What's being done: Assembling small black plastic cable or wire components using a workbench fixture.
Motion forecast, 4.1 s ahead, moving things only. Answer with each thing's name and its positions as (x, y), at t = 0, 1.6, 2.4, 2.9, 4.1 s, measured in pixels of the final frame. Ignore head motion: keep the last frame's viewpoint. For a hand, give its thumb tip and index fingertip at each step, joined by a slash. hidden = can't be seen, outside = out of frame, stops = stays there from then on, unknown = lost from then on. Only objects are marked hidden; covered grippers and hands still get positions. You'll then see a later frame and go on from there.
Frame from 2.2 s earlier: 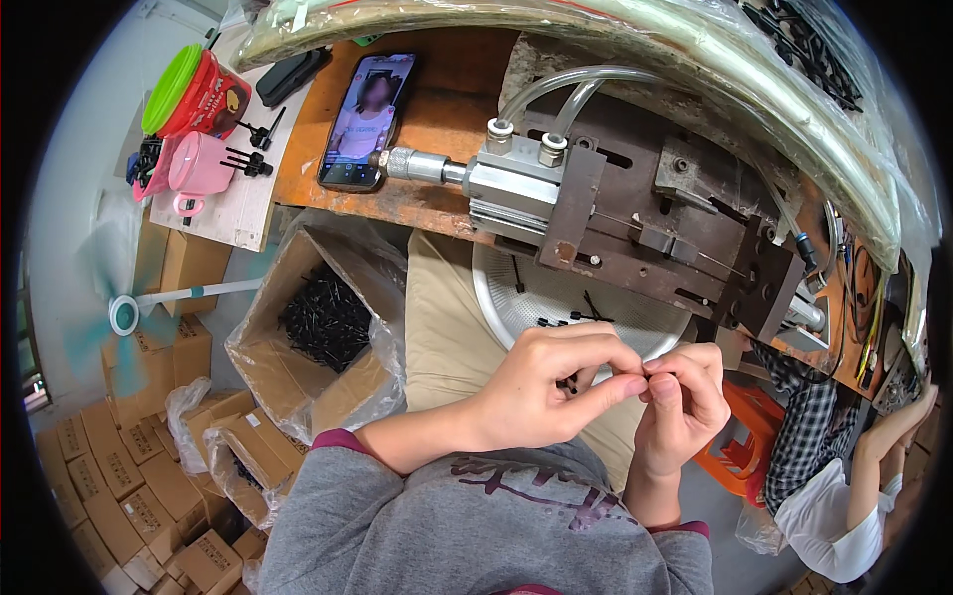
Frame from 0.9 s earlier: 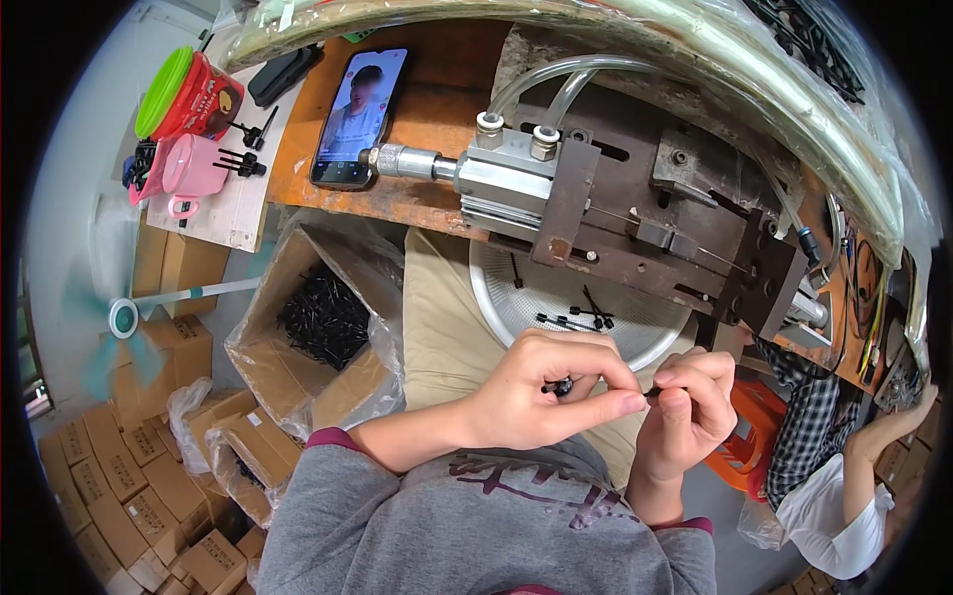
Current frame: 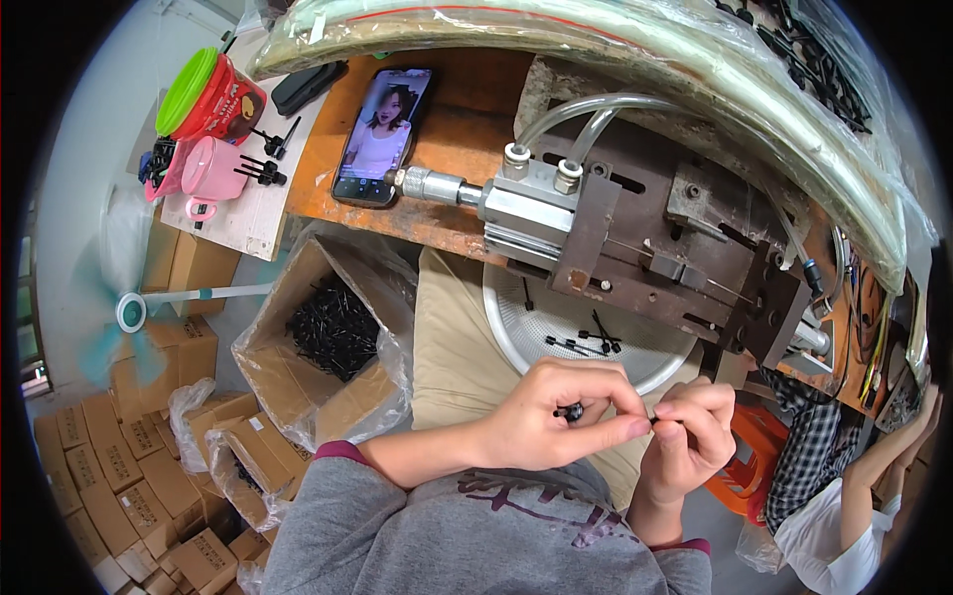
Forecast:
black plastic applicator stem with cap: (608, 415) (605, 368) (629, 419) (628, 424) (634, 411)
small thin metal tool: (655, 419) (692, 380) (679, 369) stops
left hand: (631, 430)/(635, 426) (610, 425)/(633, 338) (598, 466)/(623, 434) (595, 462)/(619, 440) (587, 455)/(607, 431)
right hand: (644, 425)/(655, 406) (717, 383)/(702, 367) (707, 352)/(683, 352) (706, 348)/(679, 351) (695, 357)/(675, 353)

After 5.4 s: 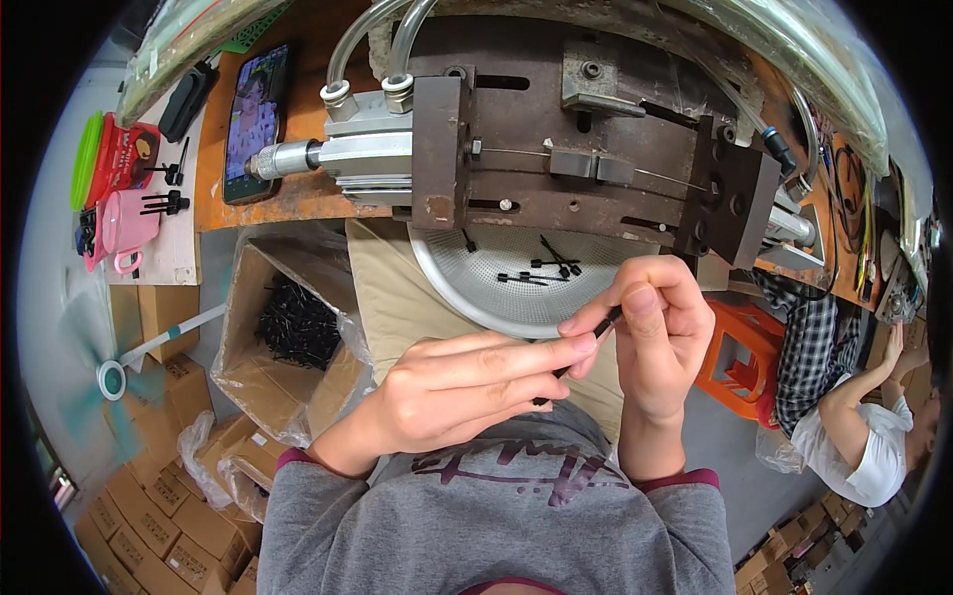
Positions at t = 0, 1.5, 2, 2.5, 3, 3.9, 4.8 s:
black plastic applicator stem with cap: (578, 354) (596, 194) (595, 159) (602, 149) (601, 151) hidden hidden
left hand: (543, 410)/(558, 377) (564, 303)/(580, 269) (572, 268)/(577, 235) (573, 271)/(579, 232) (576, 271)/(584, 233) (476, 358)/(520, 313) (506, 325)/(514, 309)
right hand: (636, 290)/(609, 285) (635, 291)/(614, 283) (601, 305)/(583, 299) (590, 305)/(575, 302) (559, 323)/(547, 317) (505, 350)/(508, 348) (518, 343)/(523, 337)

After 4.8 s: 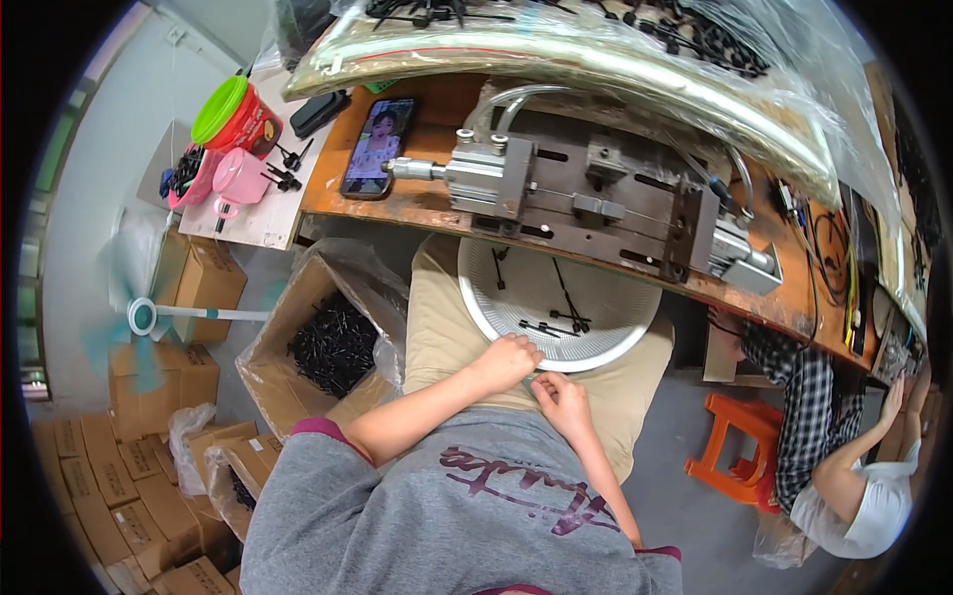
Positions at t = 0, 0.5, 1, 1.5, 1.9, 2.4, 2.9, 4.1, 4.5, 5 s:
bunch of black plastic applicator stems: hidden hidden hidden (654, 36) (652, 19) (671, 9) (676, 7) (701, 268) (733, 281) (742, 297)
black plastic applicator stem with cap: hidden hidden hidden hidden hidden hidden hidden (572, 326) (605, 208) (605, 205)
left hand: (528, 368)/(536, 357) (539, 381)/(545, 367) (546, 361)/(551, 354) (540, 367)/(551, 359) (546, 363)/(556, 355) (554, 371)/(567, 355) (559, 375)/(571, 357) (539, 378)/(556, 328) (588, 281)/(594, 256) (585, 276)/(592, 255)
right hand: (535, 384)/(540, 381) (545, 370)/(547, 368) (730, 61)/(725, 45) (674, 43)/(651, 13) (658, 28)/(654, 9) (659, 13)/(664, 2) (664, 8)/outside (696, 268)/(680, 264) (726, 281)/(727, 263) (721, 288)/(741, 275)

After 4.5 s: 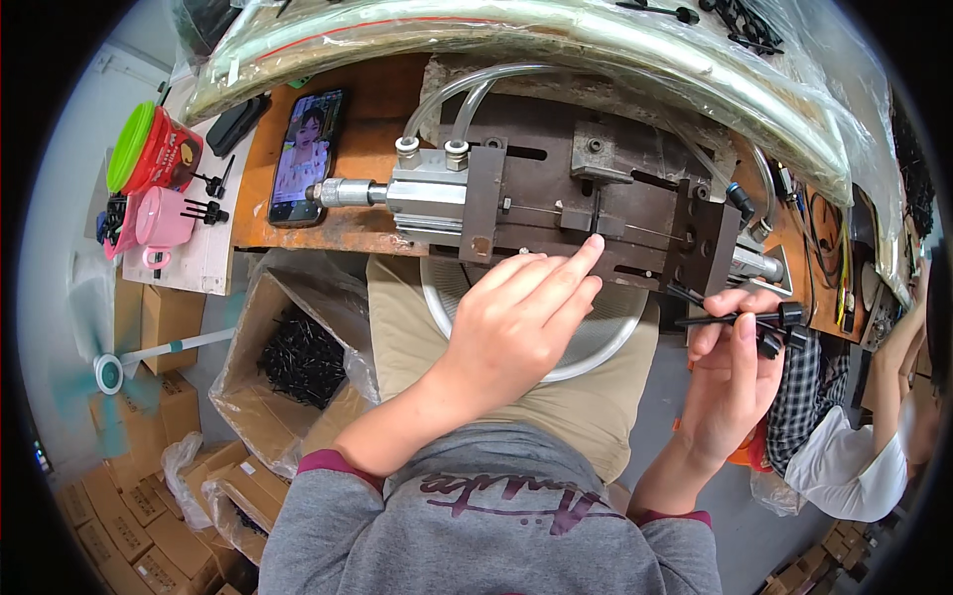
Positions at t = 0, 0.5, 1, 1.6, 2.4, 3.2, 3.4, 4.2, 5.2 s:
bunch of black plastic applicator stems: (752, 320) (762, 341) (724, 380) (653, 336) (699, 359) (698, 356) (695, 354) (675, 323) (666, 299)
black plastic applicator stem with cap: hidden hidden hidden hidden (602, 238) (596, 210) (624, 293) (565, 403) (598, 360)
black plastic applicator stem with cap: hidden hidden hidden hidden hidden hidden hidden (607, 263) (594, 214)
left hand: (578, 311)/(585, 284) (573, 302)/(581, 279) (579, 306)/(588, 277) (615, 411)/(627, 369) (581, 333)/(598, 299) (576, 301)/(585, 279) (579, 337)/(587, 314) (585, 355)/(601, 314) (570, 306)/(581, 279)
right hand: (746, 323)/(747, 298) (740, 332)/(763, 316) (684, 334)/(719, 326) (629, 335)/(640, 314) (689, 310)/(703, 300) (697, 316)/(718, 301) (693, 318)/(709, 301) (661, 303)/(662, 281) (618, 348)/(654, 322)

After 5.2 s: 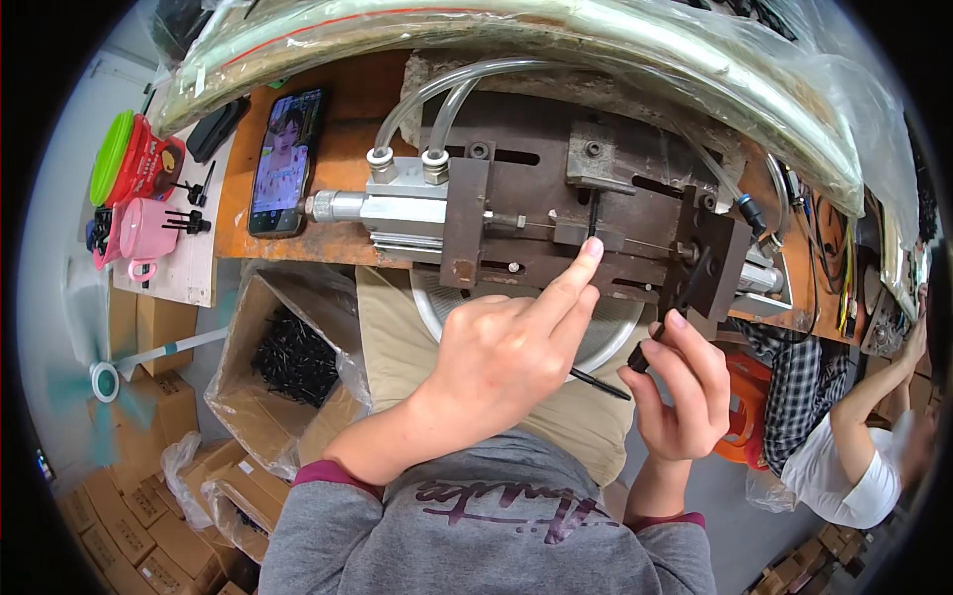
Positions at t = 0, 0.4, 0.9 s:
bunch of black plastic applicator stems: (667, 317) (644, 301) (591, 333)
black plastic applicator stem with cap: (593, 381) (541, 421) (493, 374)
black plastic applicator stem with cap: (593, 223) (587, 272) hidden
left hand: (565, 322)/(577, 295) (556, 371)/(568, 338) (568, 400)/(585, 354)
right hand: (615, 368)/(654, 344) (606, 357)/(630, 337) (561, 402)/(594, 368)

